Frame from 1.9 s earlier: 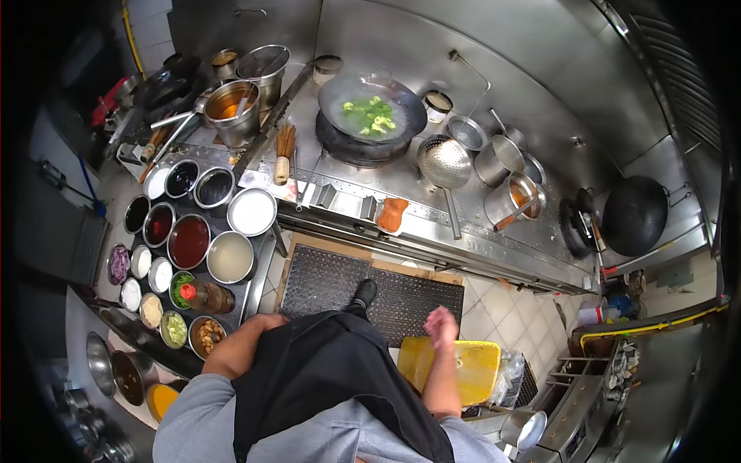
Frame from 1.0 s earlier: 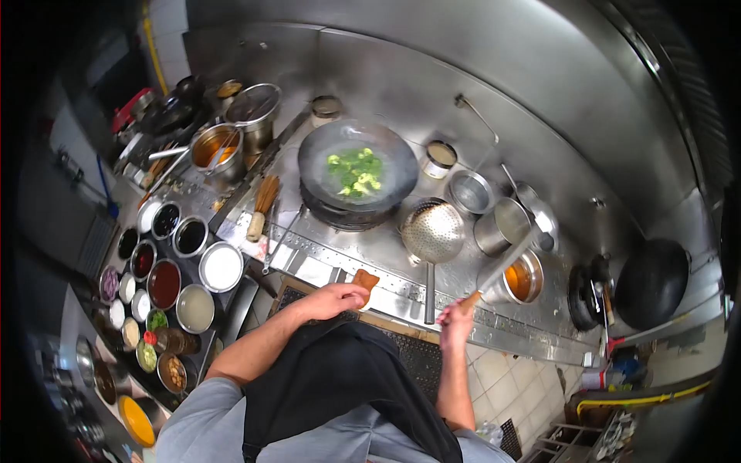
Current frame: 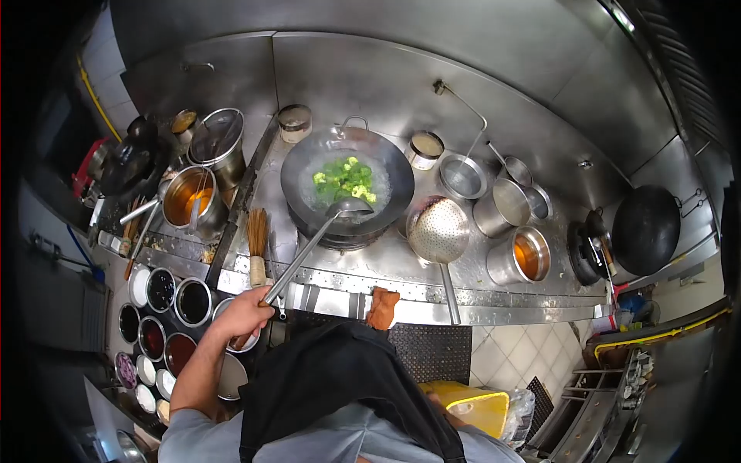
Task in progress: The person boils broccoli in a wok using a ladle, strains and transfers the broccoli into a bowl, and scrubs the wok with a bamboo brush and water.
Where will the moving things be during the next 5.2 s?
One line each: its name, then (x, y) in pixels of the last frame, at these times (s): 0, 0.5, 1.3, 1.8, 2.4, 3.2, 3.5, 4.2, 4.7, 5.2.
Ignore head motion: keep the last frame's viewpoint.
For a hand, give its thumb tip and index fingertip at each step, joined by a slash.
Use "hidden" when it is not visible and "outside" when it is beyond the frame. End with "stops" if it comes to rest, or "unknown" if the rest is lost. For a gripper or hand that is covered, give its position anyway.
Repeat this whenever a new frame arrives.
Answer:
long steel ladle with wooden grip: (307, 249) (315, 208) (314, 206) (292, 232) (311, 231) (315, 238) stops
left hand: (270, 313)/(281, 295) (309, 253)/(306, 234) (278, 245)/(289, 224) (266, 289)/(268, 255) (292, 278)/(290, 253) (302, 297)/(299, 285) stops
right hand: (414, 391)/(420, 385) (409, 351)/(416, 342) (401, 361)/(401, 358) (399, 368)/(397, 367) (399, 360)/(398, 357) stops

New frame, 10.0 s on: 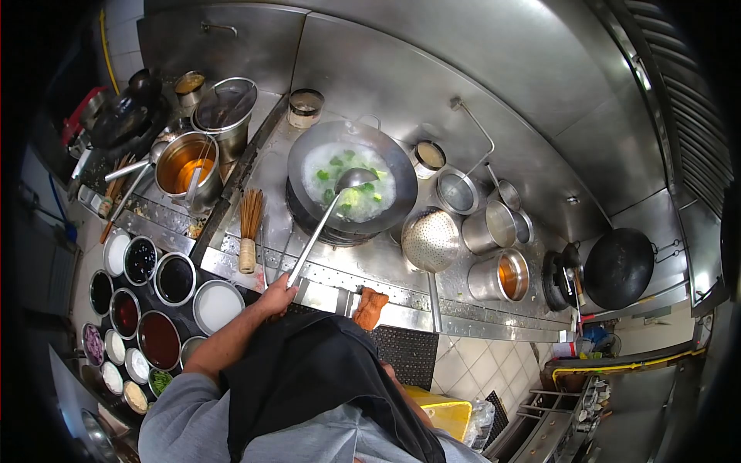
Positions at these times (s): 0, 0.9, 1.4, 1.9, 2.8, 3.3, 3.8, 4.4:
long steel ladle with wooden grip: (317, 230) (317, 223) (300, 217) (308, 188) (305, 179) (318, 202) (316, 218) (300, 217)
broccoli florets: (350, 183) (350, 183) (354, 182) (356, 188) (361, 190) (365, 189) (358, 195) (359, 179)
left hand: (297, 288)/(292, 286) (297, 281)/(296, 277) (299, 255)/(297, 248) (293, 225)/(292, 205) (298, 211)/(293, 192) (300, 219)/(304, 217) (289, 272)/(289, 239) (269, 257)/(276, 230)
right hand: (371, 362)/(369, 361) (370, 362)/(370, 360) (370, 367)/(370, 367) (372, 364)/(371, 360) (380, 358)/(381, 353) (370, 377)/(370, 371) (374, 355)/(374, 351) (370, 369)/(368, 366)

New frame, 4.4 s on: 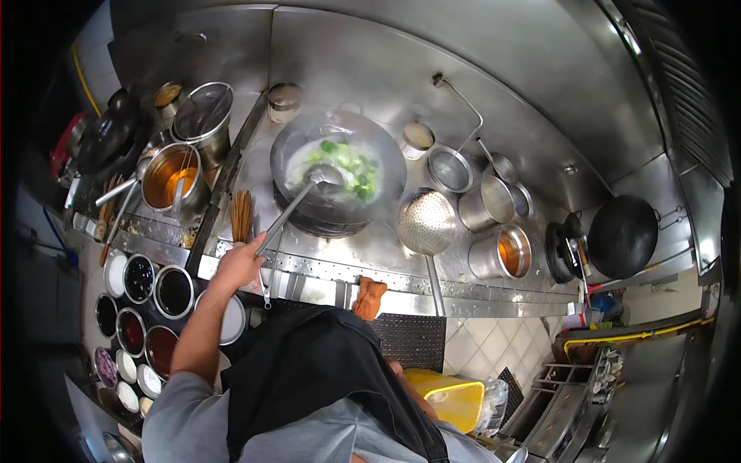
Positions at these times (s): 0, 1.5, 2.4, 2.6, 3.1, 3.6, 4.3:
long steel ladle with wooden grip: (285, 215) (298, 213) (292, 179) (292, 180) (278, 206) (286, 240) (292, 203)
broccoli florets: (342, 169) (333, 181) (334, 173) (335, 169) (337, 181) (335, 173) (339, 178)
left hand: (259, 259)/(263, 231) (262, 267)/(269, 231) (288, 220)/(282, 194) (290, 215)/(282, 194) (267, 259)/(262, 229) (252, 295)/(255, 260) (290, 253)/(281, 226)
right hand: (377, 358)/(375, 355) (381, 358)/(378, 355) (379, 366)/(376, 363) (378, 367)/(377, 365) (380, 358)/(377, 357) (385, 315)/(391, 311) (364, 292)/(374, 284)

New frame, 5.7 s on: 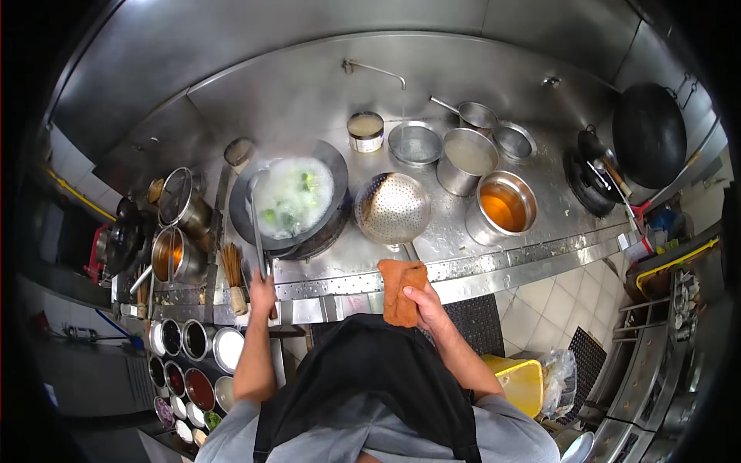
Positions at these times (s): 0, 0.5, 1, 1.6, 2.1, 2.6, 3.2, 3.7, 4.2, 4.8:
long steel ladle with wooden grip: (257, 231) (274, 220) (265, 231) (265, 231) (265, 231) (251, 227) (217, 253) (246, 244) (241, 209) (239, 236)
orange cloth: (401, 291) (389, 274) (344, 276) (353, 303) (346, 301) (333, 287) (338, 297) (322, 282) (306, 259) (304, 257)
broccoli florets: (289, 199) (286, 203) (286, 203) (286, 203) (286, 203) (286, 203) (275, 208) (283, 192) (297, 199) (282, 207)
left hand: (269, 276)/(259, 265) (286, 254)/(285, 243) (339, 290)/(325, 274) (342, 312)/(338, 294) (335, 284)/(336, 277) (238, 269)/(236, 248) (206, 309)/(204, 284) (233, 288)/(233, 263) (241, 248)/(235, 229) (220, 283)/(221, 258)
right hand: (405, 288)/(398, 271) (383, 293)/(401, 259) (366, 280)/(379, 243) (372, 281)/(375, 266) (328, 294)/(345, 266) (309, 277)/(302, 275) (318, 278)/(307, 281) (304, 256)/(292, 266) (285, 239)/(285, 249) (287, 247)/(286, 249)

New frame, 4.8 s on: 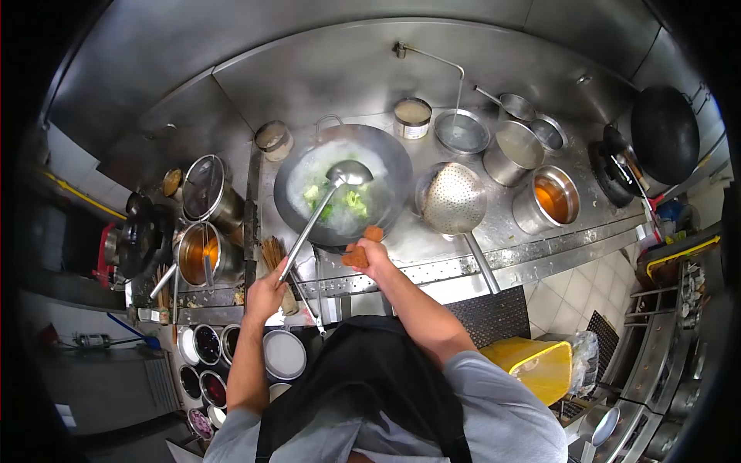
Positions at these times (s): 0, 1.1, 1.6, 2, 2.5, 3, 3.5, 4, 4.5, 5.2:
long steel ladle with wooden grip: (306, 231) (317, 224) (441, 133) (320, 155) (272, 243) (441, 193) (535, 212) (522, 192) (358, 184) (473, 157)
orange cloth: (361, 249) (432, 306) (449, 293) (412, 288) (370, 275) (409, 273) (493, 382) (488, 366) (498, 355) (502, 377)
dark wok with loop handles: (343, 185) (395, 222) (431, 191) (381, 192) (338, 206) (351, 182) stops
broccoli florets: (337, 197) (404, 215) (458, 206) stops
left hand: (284, 286)/(285, 258) (272, 282)/(288, 241) (392, 148)/(432, 126) (241, 208)/(282, 165) (270, 314)/(259, 288) (411, 257)/(414, 220) (520, 237)/(522, 214) (509, 218)/(507, 203) (346, 235)/(341, 202) (476, 170)/(473, 172)
right hand: (356, 241)/(352, 242) (434, 296)/(421, 296) (459, 278)/(435, 281) (412, 273)/(398, 277) (361, 267)/(356, 269) (403, 257)/(399, 261) (496, 371)/(492, 379) (487, 355)/(487, 364) (491, 351)/(491, 362) (496, 372)/(495, 378)

